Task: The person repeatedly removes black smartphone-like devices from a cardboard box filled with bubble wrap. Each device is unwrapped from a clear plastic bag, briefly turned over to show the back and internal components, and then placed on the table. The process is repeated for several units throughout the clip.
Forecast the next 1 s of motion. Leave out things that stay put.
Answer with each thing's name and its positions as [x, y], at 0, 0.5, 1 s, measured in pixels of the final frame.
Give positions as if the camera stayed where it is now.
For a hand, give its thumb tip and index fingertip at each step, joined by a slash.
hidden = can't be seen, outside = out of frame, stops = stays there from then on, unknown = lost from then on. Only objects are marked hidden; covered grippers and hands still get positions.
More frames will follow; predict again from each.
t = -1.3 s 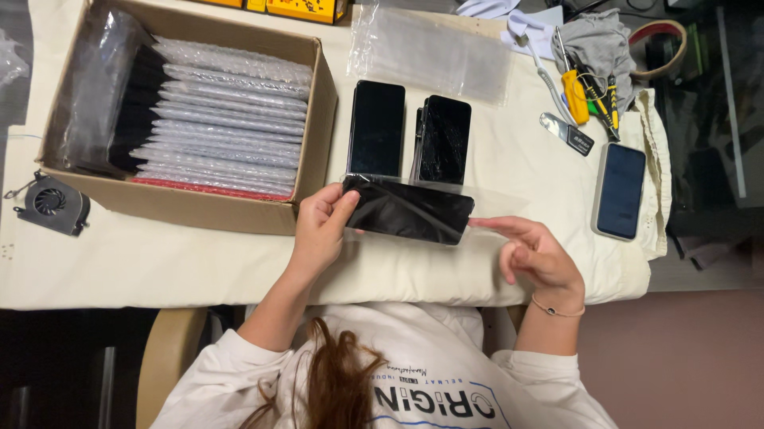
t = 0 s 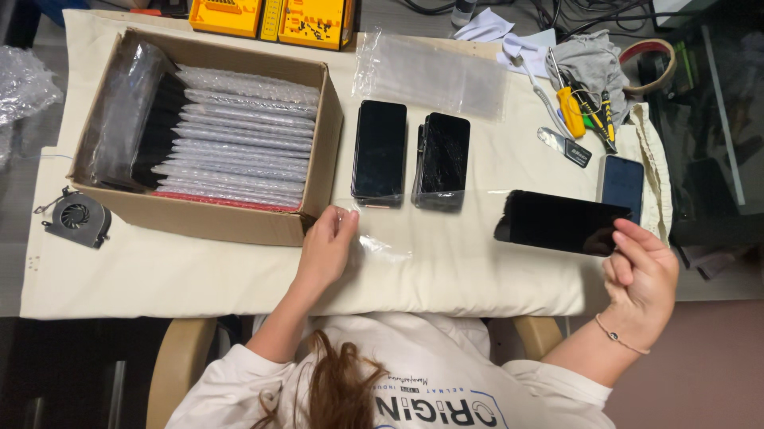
black smartphone screen: [562, 223] [544, 204] [473, 212]
clear plastic bag: [408, 231] [402, 270] [402, 270]
left hand: [354, 217]/[348, 227] [365, 238]/[328, 197] [425, 244]/[431, 225]
right hand: [613, 236]/[616, 223] [597, 216]/[600, 203] [509, 170]/[501, 162]

